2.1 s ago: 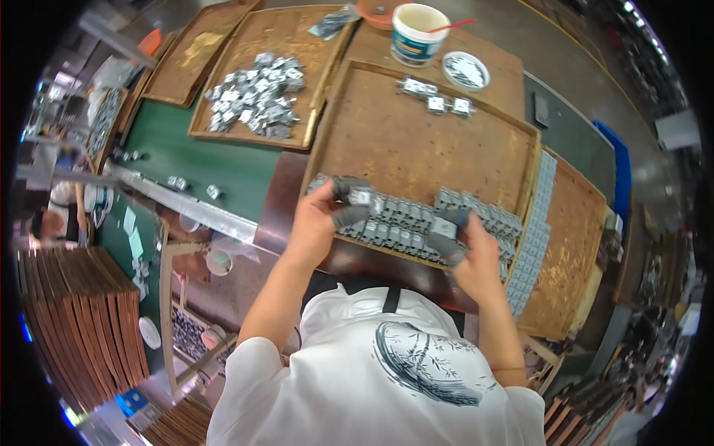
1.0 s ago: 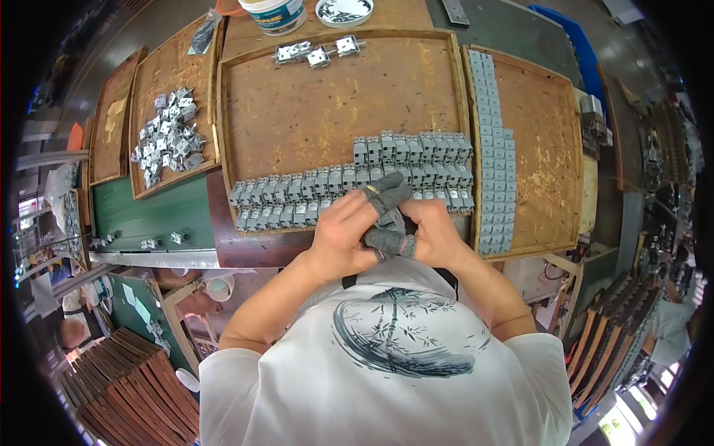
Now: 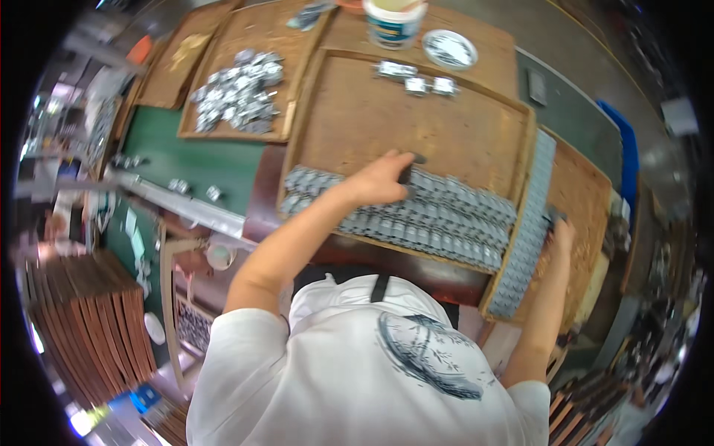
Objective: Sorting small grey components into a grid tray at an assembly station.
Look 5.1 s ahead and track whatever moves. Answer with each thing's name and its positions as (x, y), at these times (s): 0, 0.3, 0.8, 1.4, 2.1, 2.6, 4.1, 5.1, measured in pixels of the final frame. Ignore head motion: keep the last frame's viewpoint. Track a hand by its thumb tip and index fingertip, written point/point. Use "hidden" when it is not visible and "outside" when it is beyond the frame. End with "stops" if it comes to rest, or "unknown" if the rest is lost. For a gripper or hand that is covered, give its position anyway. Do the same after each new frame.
metal switch component: (213, 194) (233, 188) (279, 177) (413, 219) (428, 230) (444, 221) (398, 172) (398, 172)
metal switch component: (183, 187) (183, 187) (183, 187) (183, 187) (183, 187) (183, 187) hidden (428, 219)
grey square cover: (551, 222) (568, 225) (475, 212) (430, 225) (432, 238) hidden hidden hidden
grey square cover: hidden hidden hidden hidden hidden hidden (534, 209) (444, 224)
left hand: (399, 187)/(407, 166) (245, 169)/(233, 154) (277, 180)/(278, 163) (404, 233)/(416, 204) (419, 247)/(441, 204) (420, 242)/(446, 216) (220, 183)/(207, 171) (416, 235)/(429, 208)
right hand: (550, 208)/(549, 212) (570, 222)/(571, 214) (472, 211)/(475, 191) (436, 238)/(446, 227) (425, 243)/(436, 225) (451, 252)/(455, 242) (540, 205)/(538, 192) (449, 239)/(457, 224)

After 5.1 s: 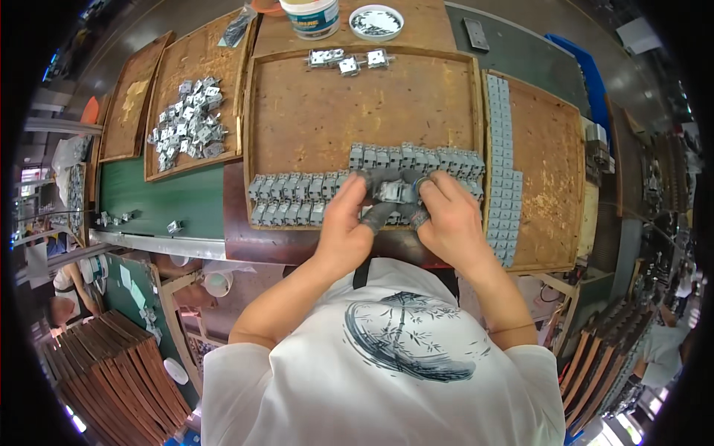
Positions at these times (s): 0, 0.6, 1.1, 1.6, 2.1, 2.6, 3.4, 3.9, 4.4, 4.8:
metal switch component: (390, 192) (405, 210) (345, 142) (344, 152) (348, 156) stops
metal switch component: (175, 226) (175, 226) (175, 226) (175, 226) (208, 211) (286, 180) (365, 189) (401, 206) (334, 152) (335, 157)
grey square cover: (409, 193) (410, 218) hidden hidden hidden hidden hidden hidden hidden hidden
grey square cover: hidden hidden hidden (526, 185) (535, 164) (406, 180) (378, 195) hidden hidden hidden
left hand: (384, 211)/(390, 181) (402, 235)/(406, 187) (343, 170)/(348, 143) (325, 165)/(343, 142) (187, 216)/(181, 227) (302, 192)/(294, 165) (370, 215)/(364, 168) (391, 225)/(401, 187) (317, 165)/(335, 144) (337, 90)/(334, 71)
right hand: (420, 207)/(422, 190) (395, 232)/(404, 212) (532, 178)/(524, 176) (524, 179)/(520, 173) (539, 166)/(541, 157) (407, 189)/(405, 166) (388, 204)/(391, 188) (409, 227)/(414, 210) (520, 186)/(520, 183) (530, 186)/(529, 186)

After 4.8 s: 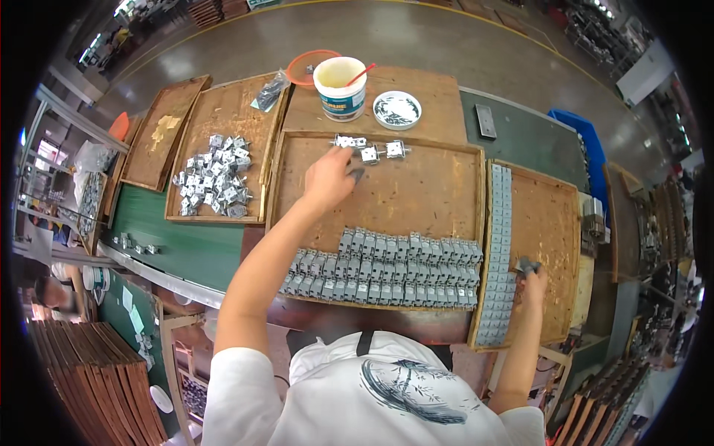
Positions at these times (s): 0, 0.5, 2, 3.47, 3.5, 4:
metal switch component: (359, 143) hidden (344, 275) (357, 293) (358, 293) (367, 289)
grey square cover: (524, 266) (507, 257) (344, 279) (369, 299) (371, 300) (388, 296)
left hand: (353, 175)/(353, 156) (352, 154)/(354, 142) (336, 300)/(327, 271) (360, 305)/(359, 277) (361, 306)/(361, 279) (359, 299)/(365, 279)
right hand: (523, 264)/(523, 264) (506, 253)/(508, 243) (361, 286)/(352, 276) (362, 310)/(383, 289) (363, 311)/(386, 291) (388, 311)/(395, 290)

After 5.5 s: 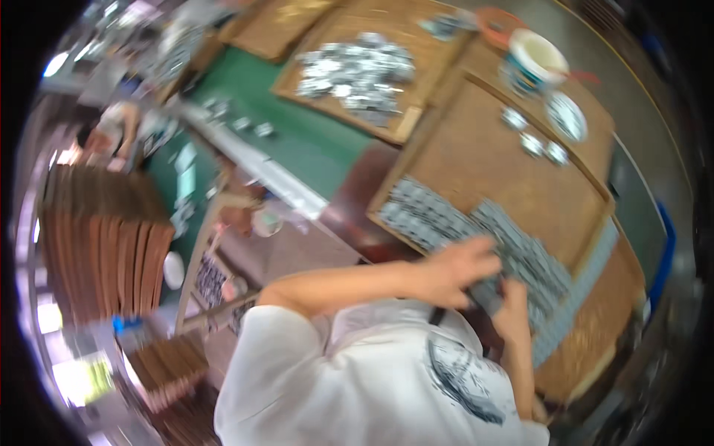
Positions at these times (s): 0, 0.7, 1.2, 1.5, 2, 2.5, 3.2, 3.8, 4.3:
metal switch component: (482, 292) (476, 200) (481, 206) stops
metal switch component: (264, 130) (264, 130) (264, 130) (252, 127) (466, 222) (527, 285) (511, 283) (499, 281) (463, 188)
grey square cover: hidden hidden (574, 327) (589, 325) (538, 264) (518, 284) hidden hidden hidden
left hand: (474, 291)/(489, 265) (442, 199)/(470, 184) (322, 129)/(317, 114) (272, 133)/(264, 125) (443, 226)/(452, 195) (495, 281)/(518, 262) (484, 279)/(505, 257) (475, 272)/(504, 244) (438, 183)/(459, 176)
right hand: (481, 283)/(489, 274) (574, 321)/(575, 318) (571, 325)/(572, 324) (597, 322)/(597, 317) (536, 267)/(541, 252) (513, 291)/(530, 283) (507, 282)/(518, 273) (492, 291)/(506, 278) (560, 337)/(559, 335)

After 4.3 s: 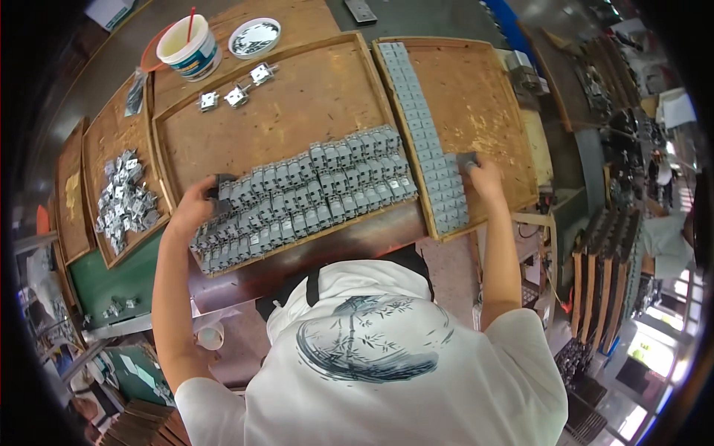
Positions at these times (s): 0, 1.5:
metal switch component: (209, 100) (217, 218)
grey square cover: (463, 163) (290, 196)
left hand: (223, 204)/(232, 179) (225, 225)/(219, 195)
right hand: (470, 164)/(470, 162) (285, 213)/(286, 185)

